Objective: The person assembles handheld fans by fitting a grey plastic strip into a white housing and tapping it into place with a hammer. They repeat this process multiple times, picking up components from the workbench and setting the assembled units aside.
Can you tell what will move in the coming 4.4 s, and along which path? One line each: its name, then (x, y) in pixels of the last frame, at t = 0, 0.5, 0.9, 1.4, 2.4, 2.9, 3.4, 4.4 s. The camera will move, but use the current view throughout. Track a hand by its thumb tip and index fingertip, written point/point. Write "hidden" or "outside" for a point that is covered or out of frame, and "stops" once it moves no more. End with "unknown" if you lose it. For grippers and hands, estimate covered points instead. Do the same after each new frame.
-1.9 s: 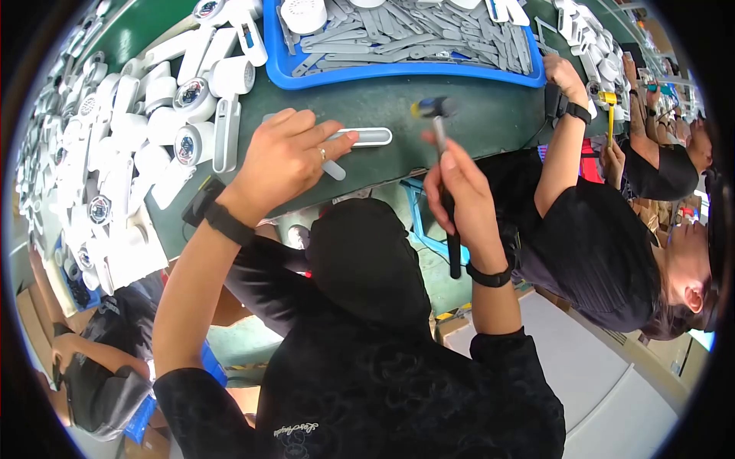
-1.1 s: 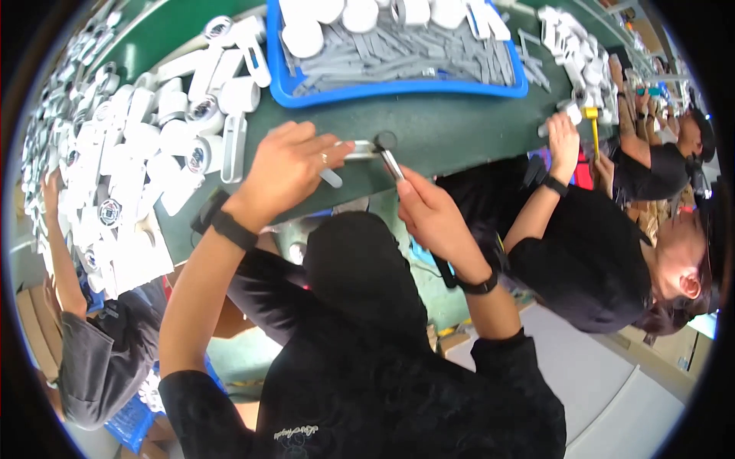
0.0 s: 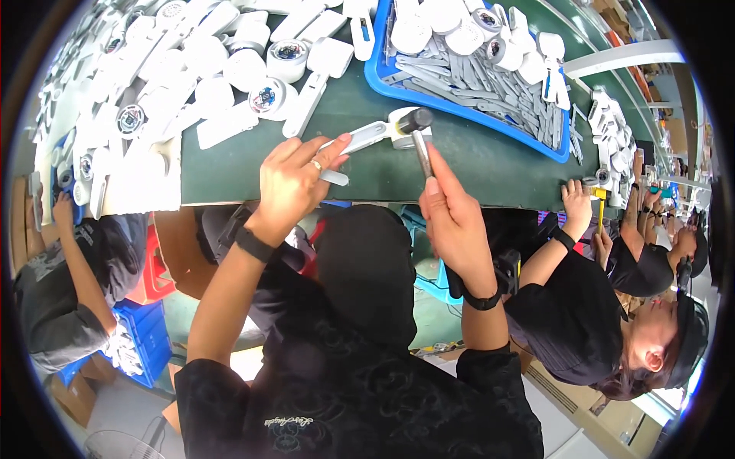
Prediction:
hammer with yellow and black head: (434, 189) (418, 178) (422, 185) (406, 177) (460, 179) (474, 165) (499, 168) (498, 168)
white handheld fan: (382, 132) (386, 129) (381, 132) (380, 132) (397, 155) (389, 130) (412, 134) (412, 134)
grey plastic strip: (330, 176) (333, 176) (331, 172) (332, 172) (337, 171) (319, 151) (431, 60) hidden
left hand: (335, 159)/(350, 135) (339, 158)/(354, 133) (346, 161)/(340, 138) (345, 156)/(337, 136) (365, 166)/(362, 168) (326, 126)/(365, 123) (431, 68)/(436, 56) (461, 65)/(449, 67)
right hand: (426, 188)/(423, 154) (415, 175)/(419, 138) (414, 193)/(415, 145) (402, 186)/(402, 139) (434, 183)/(454, 183) (454, 158)/(458, 138) (486, 155)/(476, 151) (488, 155)/(477, 150)

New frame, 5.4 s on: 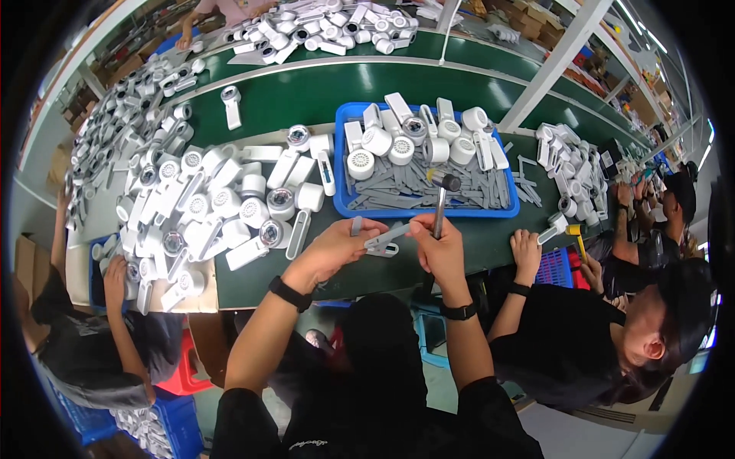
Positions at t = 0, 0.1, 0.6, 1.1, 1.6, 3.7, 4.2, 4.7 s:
hammer with yellow and black head: (438, 227) (432, 225) (458, 246) (412, 250) (412, 244) (434, 281) (447, 287) (403, 283)
white handheld fan: (370, 246) (370, 246) (370, 246) (352, 245) (355, 242) (364, 249) (350, 249) (337, 253)
grey plastic strip: (356, 227) (352, 224) (337, 259) (341, 251) (348, 258) (362, 260) (334, 284) (304, 309)
grey plastic strip: (388, 235) (385, 234) (416, 240) (373, 246) (373, 244) (381, 249) (348, 257) (328, 267)
left hand: (375, 233)/(382, 232) (374, 230)/(383, 233) (353, 254)/(351, 248) (354, 252)/(347, 238) (355, 253)/(354, 237) (357, 254)/(374, 243) (330, 283)/(338, 280) (317, 291)/(315, 270)
right hand: (415, 223)/(412, 223) (409, 221)/(407, 221) (440, 233)/(435, 230) (391, 249)/(392, 246) (391, 246)/(390, 245) (432, 267)/(422, 256) (449, 272)/(436, 263) (400, 274)/(385, 263)

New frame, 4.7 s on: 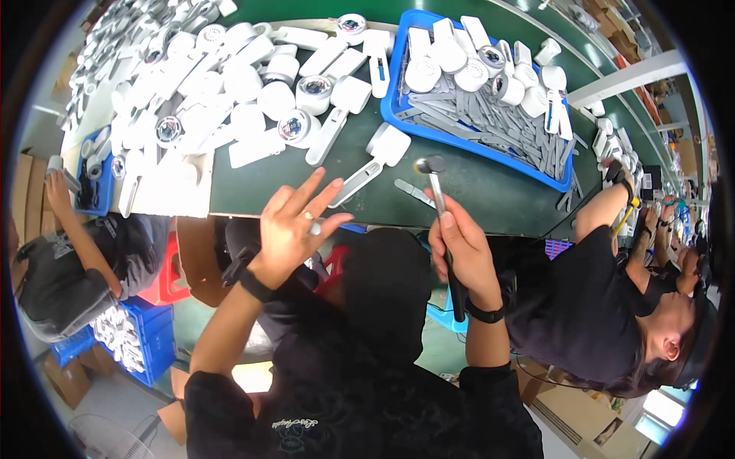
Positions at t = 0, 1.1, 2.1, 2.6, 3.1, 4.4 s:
hammer with yellow and black head: (444, 224) (383, 210) (488, 188) (475, 189) (472, 188) (430, 190)
white handheld fan: (372, 166) (359, 159) (301, 128) hidden hidden hidden
white handheld fan: (378, 60) (378, 60) (378, 60) (378, 60) (378, 60) (359, 163)
grey plastic strip: (315, 228) (326, 189) (251, 176) hidden hidden hidden
grey plastic strip: (356, 181) (340, 174) (279, 146) hidden hidden hidden
left hand: (335, 207)/(340, 181) (344, 185)/(338, 170) (279, 159)/(264, 143) (141, 43)/(130, 53) (201, 42)/(203, 49) (369, 204)/(372, 190)
right hand: (446, 213)/(427, 194) (381, 200)/(366, 190) (492, 186)/(481, 168) (477, 190)/(467, 174) (471, 190)/(465, 171) (420, 199)/(431, 193)

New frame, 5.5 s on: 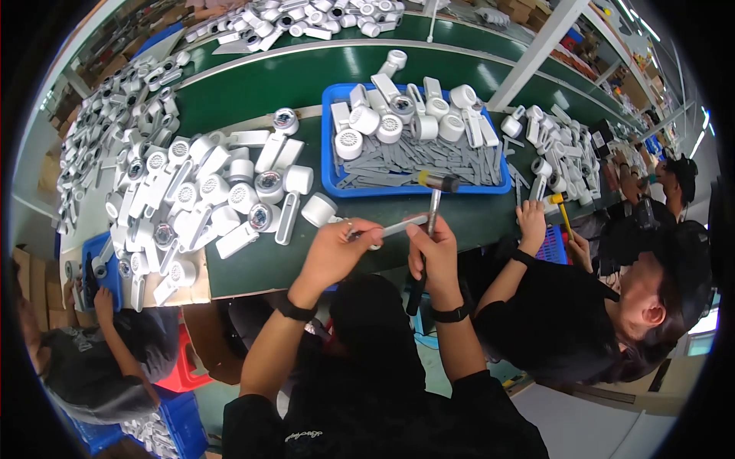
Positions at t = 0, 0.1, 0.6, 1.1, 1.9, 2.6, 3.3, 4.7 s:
hammer with yellow and black head: (428, 235) (422, 243) (435, 250) (398, 233) (403, 236) (407, 249) (414, 275) (375, 255)
white handheld fan: (336, 221) (336, 221) (340, 226) (340, 230) (345, 230) (351, 232) (359, 230) (337, 228)
grey plastic strip: (348, 234) (341, 237) (327, 233) (332, 238) (334, 254) (342, 252) (344, 249) (306, 265)
grey plastic strip: (401, 226) (389, 233) (402, 230) (362, 233) (364, 233) (372, 235) (374, 232) (326, 234)
left hand: (375, 237)/(377, 232) (360, 237)/(363, 233) (331, 238)/(336, 217) (342, 239)/(343, 223) (344, 241)/(345, 226) (356, 241)/(365, 231) (355, 239)/(364, 230) (318, 251)/(315, 237)
right hand: (409, 225)/(409, 219) (401, 237)/(402, 226) (418, 242)/(413, 237) (382, 234)/(381, 229) (382, 232)/(380, 231) (400, 235)/(393, 227) (403, 267)/(395, 249) (379, 263)/(368, 239)

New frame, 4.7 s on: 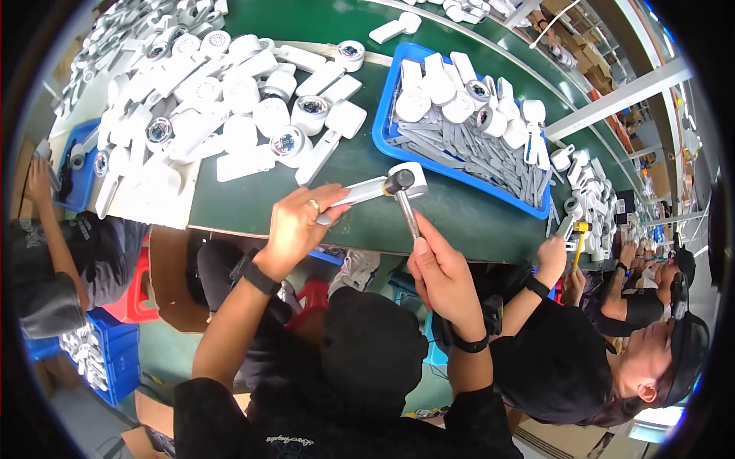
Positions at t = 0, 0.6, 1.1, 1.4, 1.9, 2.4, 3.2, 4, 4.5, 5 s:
hammer with yellow and black head: (416, 235) (395, 230) (429, 241) (432, 246) (450, 231) (438, 262) (450, 250) (467, 222) (417, 211) (463, 219)
white handheld fan: (379, 188) (377, 186) (389, 199) (401, 204) (381, 191) (381, 191) (381, 191) (381, 191) (367, 195) (394, 204)
grey plastic strip: (324, 219) (330, 224) (346, 215) (378, 236) (336, 238) (387, 261) (406, 239) (431, 206) (393, 202) (419, 219)
left hand: (342, 208)/(347, 190) (346, 209)/(349, 195) (364, 218)/(350, 195) (396, 243)/(380, 230) (326, 192)/(379, 192) (358, 246)/(370, 227) (369, 233)/(365, 202) (431, 168)/(429, 162) (349, 210)/(355, 166) (367, 198)/(365, 155)
right hand: (420, 246)/(411, 214) (392, 237)/(389, 209) (413, 240)/(406, 233) (407, 246)/(413, 233) (419, 239)/(425, 223) (406, 266)/(411, 259) (425, 254)/(421, 253) (452, 217)/(443, 215) (404, 213)/(411, 193) (450, 211)/(432, 218)

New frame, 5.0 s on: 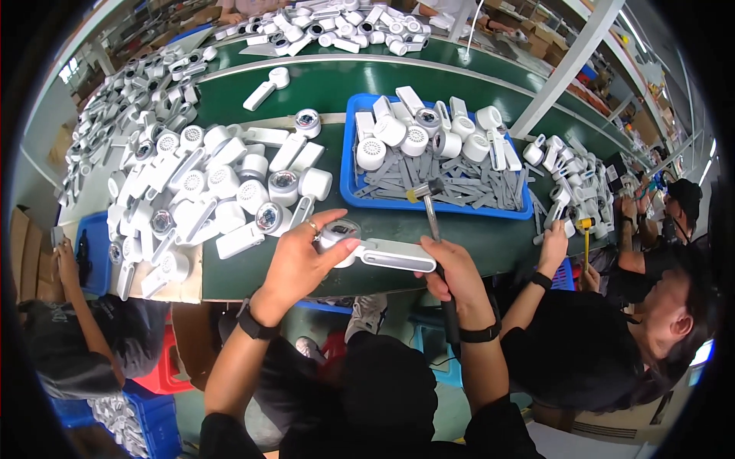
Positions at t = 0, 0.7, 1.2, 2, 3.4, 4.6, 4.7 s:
hammer with yellow and black head: (439, 247) (478, 241) (457, 248) (448, 256) (421, 239) (438, 293) (440, 295)
white handheld fan: (373, 250) (356, 251) (356, 251) (359, 245) (364, 252) stops
grey plastic strip: hidden hidden hidden (404, 245) (378, 250) stops
left hand: (344, 251)/(334, 214) (366, 213)/(369, 195) (450, 179)/(445, 173) (358, 255)/(354, 225) (353, 254)/(355, 239) (354, 255)/(369, 246) (355, 255)/(370, 247)
right hand: (423, 243)/(411, 254) (448, 249)/(444, 242) (442, 252)/(439, 249) (420, 258)/(417, 250) (401, 237)/(398, 236) (441, 292)/(431, 271) (440, 293)/(430, 271)

